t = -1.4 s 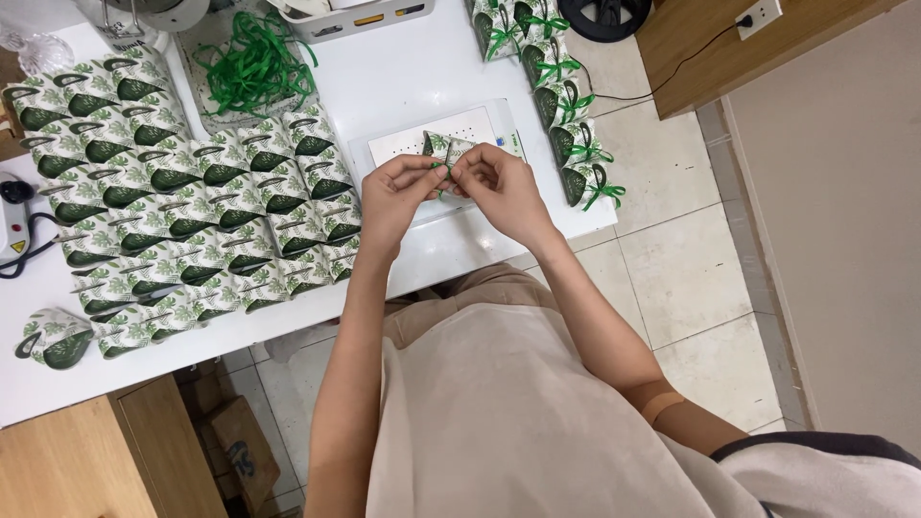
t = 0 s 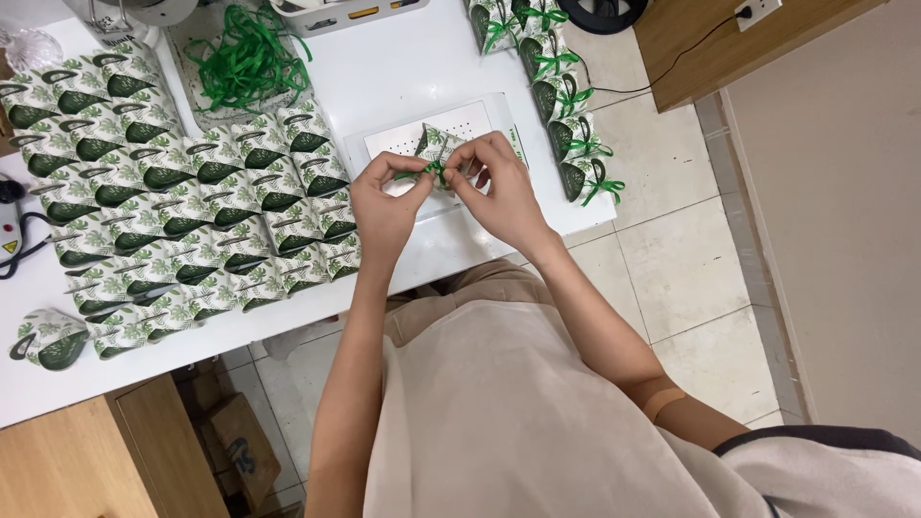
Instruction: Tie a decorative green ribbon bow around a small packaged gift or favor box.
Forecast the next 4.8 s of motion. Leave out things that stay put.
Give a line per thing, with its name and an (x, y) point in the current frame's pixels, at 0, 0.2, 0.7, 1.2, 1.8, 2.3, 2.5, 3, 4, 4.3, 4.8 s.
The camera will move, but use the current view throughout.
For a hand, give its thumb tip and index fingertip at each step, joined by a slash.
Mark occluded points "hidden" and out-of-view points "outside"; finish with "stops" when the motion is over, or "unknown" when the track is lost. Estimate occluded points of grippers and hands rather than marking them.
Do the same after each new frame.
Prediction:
leaf-patterned favor box: (440, 151) (445, 156) (451, 177) (450, 181) (449, 181) (445, 177) (444, 175) (446, 177) (438, 179) stops
left hand: (429, 172)/(422, 167) (427, 172)/(421, 165) (425, 171)/(423, 167) (424, 171)/(421, 170) (423, 179)/(419, 178) (424, 192)/(419, 188) (427, 195)/(422, 190) (438, 199)/(433, 195) (436, 192)/(428, 184) (438, 195)/(428, 189) (457, 207)/(427, 184)
right hand: (450, 175)/(450, 164) (449, 182)/(427, 133) (443, 157)/(434, 154) (443, 158)/(439, 155) (436, 160)/(435, 157) (430, 153)/(433, 152) (433, 147)/(430, 142) (429, 146)/(429, 142) (448, 173)/(444, 168) (447, 174)/(444, 169) (453, 171)/(457, 136)

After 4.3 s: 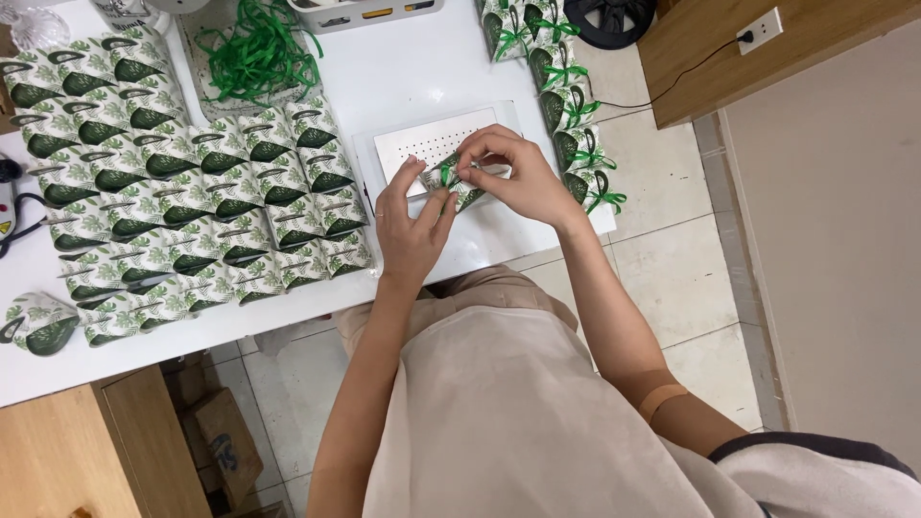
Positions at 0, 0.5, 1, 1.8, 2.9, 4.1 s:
leaf-patterned favor box: (455, 180) (454, 175) (457, 158) (467, 155) (476, 156) (467, 152)
green ribbon: (446, 173) (448, 169) (452, 171) (472, 171) (491, 171) (481, 163)
left hand: (453, 196)/(443, 190) (470, 209)/(443, 184) (491, 182)/(428, 155) (457, 179)/(462, 145) (487, 171)/(487, 169) (479, 167)/(470, 139)
right hand: (463, 175)/(461, 170) (469, 173)/(475, 138) (460, 200)/(477, 164) (488, 181)/(488, 169) (482, 183)/(478, 185) (473, 187)/(465, 195)

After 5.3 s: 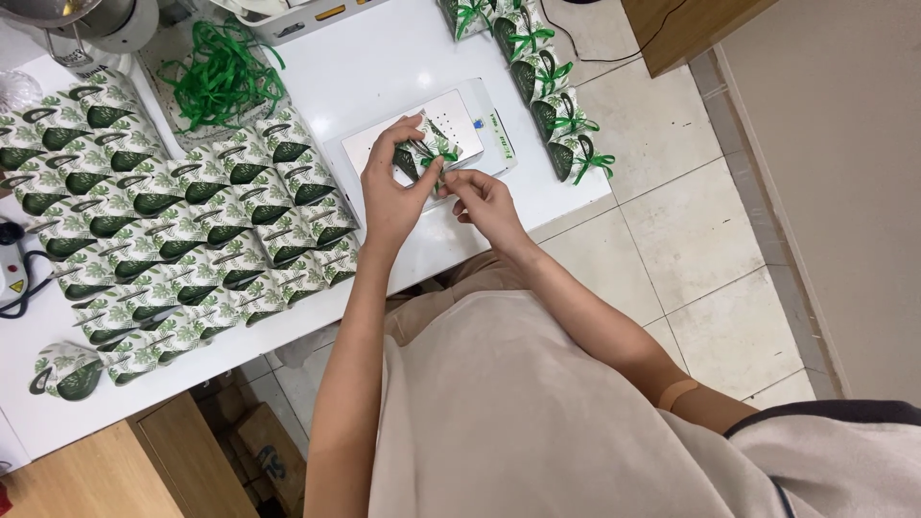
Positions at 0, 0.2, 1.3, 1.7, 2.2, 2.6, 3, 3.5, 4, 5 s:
green ribbon: (443, 158) (444, 157) (444, 156) (444, 160) (442, 164) (438, 167) (431, 169) (427, 169) (427, 165) (425, 161)
left hand: (440, 161)/(420, 137) (440, 161)/(420, 137) (441, 160)/(420, 139) (438, 161)/(420, 141) (435, 165)/(416, 143) (435, 175)/(397, 129) (422, 182)/(405, 152) (418, 175)/(410, 159) (419, 173)/(411, 165) (422, 172)/(414, 168)
right hand: (452, 179)/(443, 182) (447, 180)/(450, 167) (447, 173)/(450, 165) (449, 177)/(453, 169) (450, 183)/(453, 176) (454, 183)/(459, 160) (436, 192)/(443, 168) (429, 188)/(441, 176) (441, 171)/(432, 139) (443, 175)/(437, 165)

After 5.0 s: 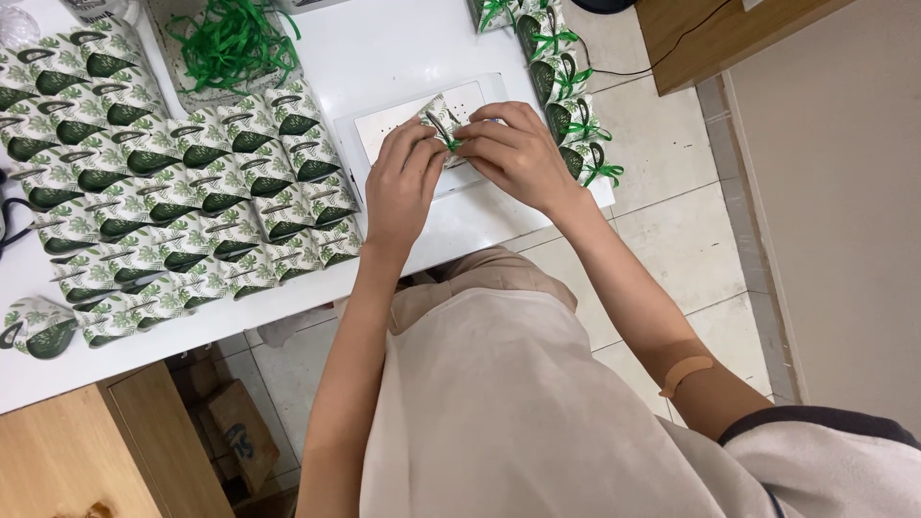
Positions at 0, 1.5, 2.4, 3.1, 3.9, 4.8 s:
leaf-patterned favor box: (440, 129) (450, 126) (453, 117) (452, 115) (461, 120) (466, 115)
green ribbon: (450, 144) (459, 135) (471, 122) (467, 119) (471, 130) (476, 129)
left hand: (447, 155)/(439, 149) (448, 157)/(438, 120) (469, 127)/(466, 122) (462, 121)/(455, 98) (478, 139)/(476, 118) (473, 122)/(475, 115)
right hand: (467, 160)/(463, 149) (495, 130)/(485, 111) (474, 134)/(476, 122) (476, 135)/(478, 121) (484, 142)/(483, 138) (472, 148)/(466, 151)

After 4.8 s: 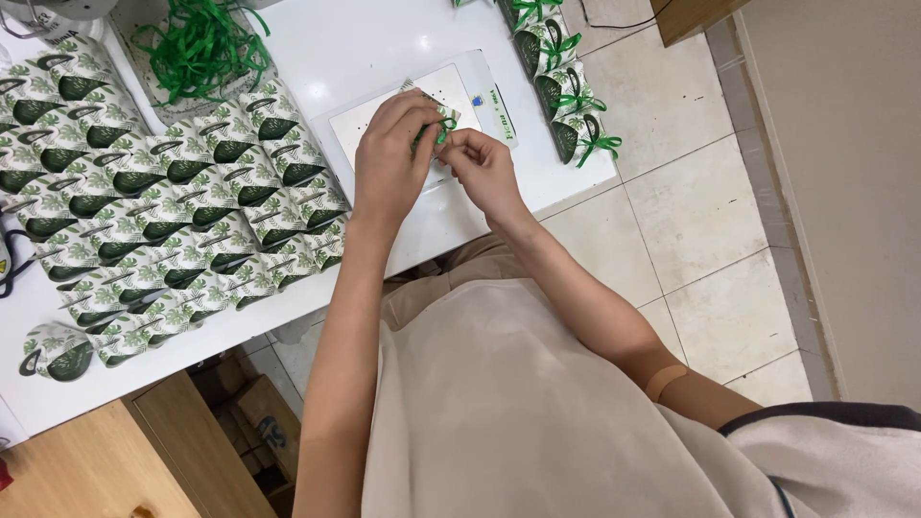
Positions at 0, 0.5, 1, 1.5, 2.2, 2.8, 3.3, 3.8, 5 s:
leaf-patterned favor box: (427, 121) (427, 116) (426, 121) (423, 126) (414, 126) (400, 142) (405, 144) stops
green ribbon: (443, 131) (443, 132) (435, 127) (432, 129) (424, 129) (415, 155) (417, 156) (420, 155) (424, 150)
left hand: (436, 127)/(437, 120) (434, 129)/(435, 123) (438, 132)/(432, 112) (437, 132)/(419, 88) (428, 138)/(399, 89) (407, 168)/(380, 126) (408, 161)/(394, 154) (403, 167)/(398, 170) (430, 148)/(390, 113)
right hand: (444, 149)/(438, 153) (432, 158)/(428, 161) (450, 167)/(454, 146) (447, 136)/(450, 129) (441, 153)/(444, 152) (429, 173)/(439, 146) (438, 150)/(436, 141) (434, 138)/(438, 134) (448, 160)/(448, 138)

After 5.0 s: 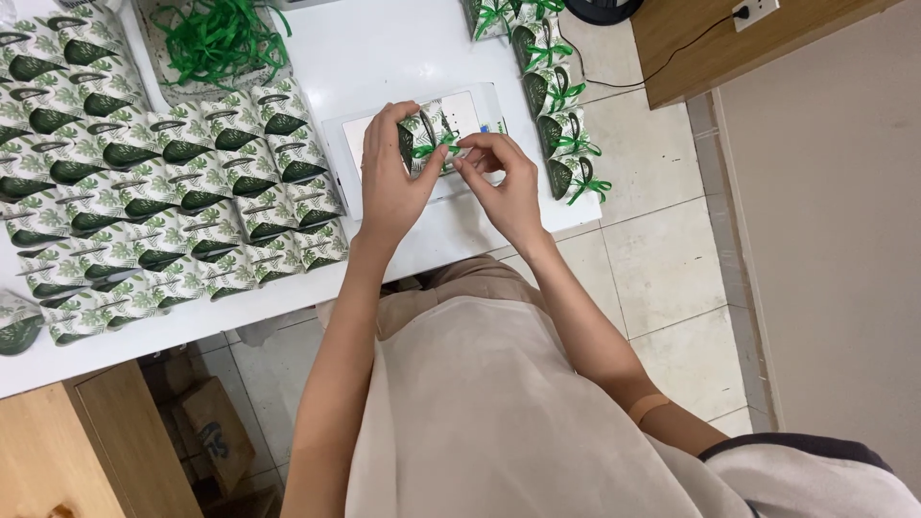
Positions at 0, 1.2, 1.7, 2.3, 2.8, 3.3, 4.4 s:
left hand: (445, 148)/(413, 110) (448, 162)/(411, 101) (445, 165)/(406, 112) (450, 170)/(432, 168) (438, 174)/(428, 175) (437, 163)/(430, 163) (418, 168)/(400, 144)
right hand: (459, 163)/(462, 143) (456, 169)/(462, 140) (456, 145)/(457, 140) (452, 146)/(453, 140) (453, 143)/(453, 138) (453, 142)/(455, 138) (462, 137)/(464, 124)

